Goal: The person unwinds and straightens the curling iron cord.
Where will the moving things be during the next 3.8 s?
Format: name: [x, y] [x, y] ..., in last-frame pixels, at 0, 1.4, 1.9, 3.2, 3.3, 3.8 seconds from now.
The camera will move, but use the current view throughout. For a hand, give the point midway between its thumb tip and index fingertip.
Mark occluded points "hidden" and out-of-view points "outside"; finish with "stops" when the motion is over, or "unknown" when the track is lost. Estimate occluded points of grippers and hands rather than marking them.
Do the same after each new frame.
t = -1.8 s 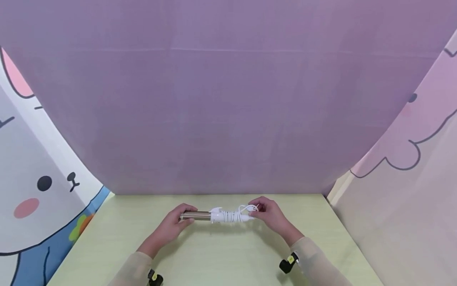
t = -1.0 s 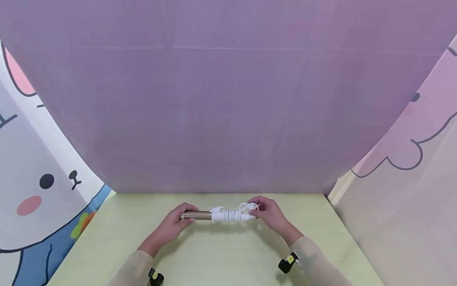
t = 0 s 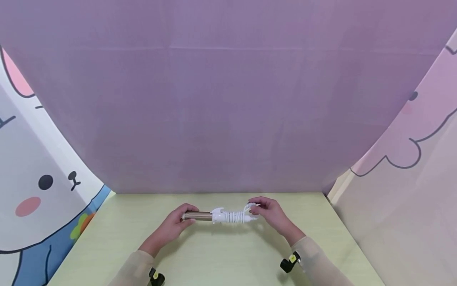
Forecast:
white and gold curling iron with cord: [218, 216] [210, 206] [209, 205] [212, 212] [212, 210] [207, 204]
left hand: [195, 215] [189, 209] [187, 209] [190, 213] [189, 212] [184, 208]
right hand: [248, 206] [253, 211] [254, 215] [256, 204] [255, 206] [255, 222]

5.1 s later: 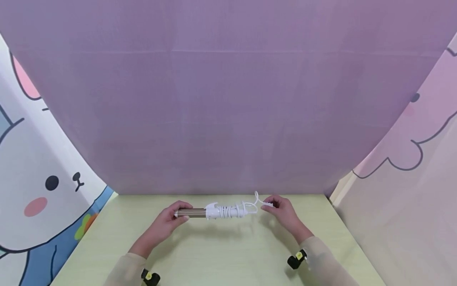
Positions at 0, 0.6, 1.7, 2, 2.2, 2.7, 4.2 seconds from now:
right hand: [262, 206] [264, 201] [272, 221] [274, 224] [276, 225] [277, 226] [247, 210]

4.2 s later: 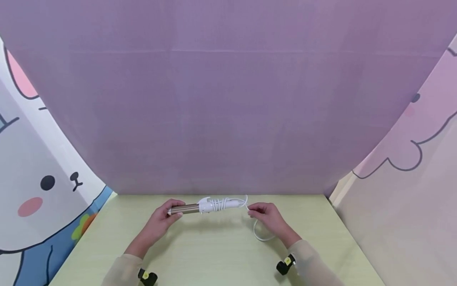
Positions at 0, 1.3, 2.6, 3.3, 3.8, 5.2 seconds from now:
right hand: [247, 211] [251, 216] [254, 199] [255, 221] [255, 221] [263, 205]

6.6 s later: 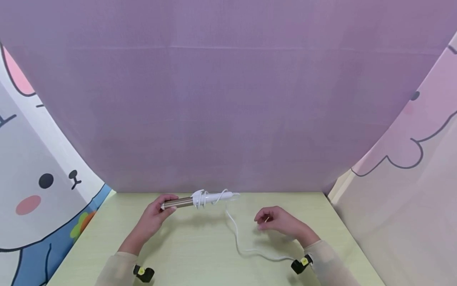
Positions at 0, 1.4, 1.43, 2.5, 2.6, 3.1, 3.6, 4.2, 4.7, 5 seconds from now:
white and gold curling iron with cord: [199, 199] [200, 202] [200, 202] [200, 206] [200, 205] [198, 199] [197, 197] [198, 201] [201, 207] [203, 210]
right hand: [256, 225] [232, 215] [232, 215] [242, 195] [242, 195] [239, 205] [238, 211] [240, 208] [244, 198] [245, 194]

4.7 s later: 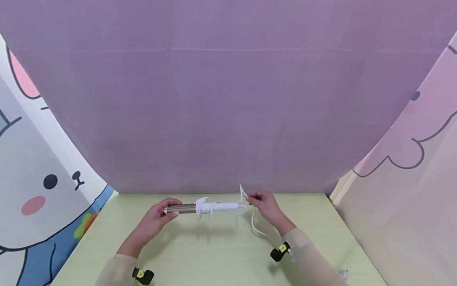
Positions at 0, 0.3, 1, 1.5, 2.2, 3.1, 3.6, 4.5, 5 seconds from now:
white and gold curling iron with cord: [202, 207] [204, 211] [202, 205] [200, 201] stops
right hand: [245, 198] [246, 194] [243, 199] [240, 214] [240, 221] [225, 215] [215, 217] [211, 220] [216, 210]

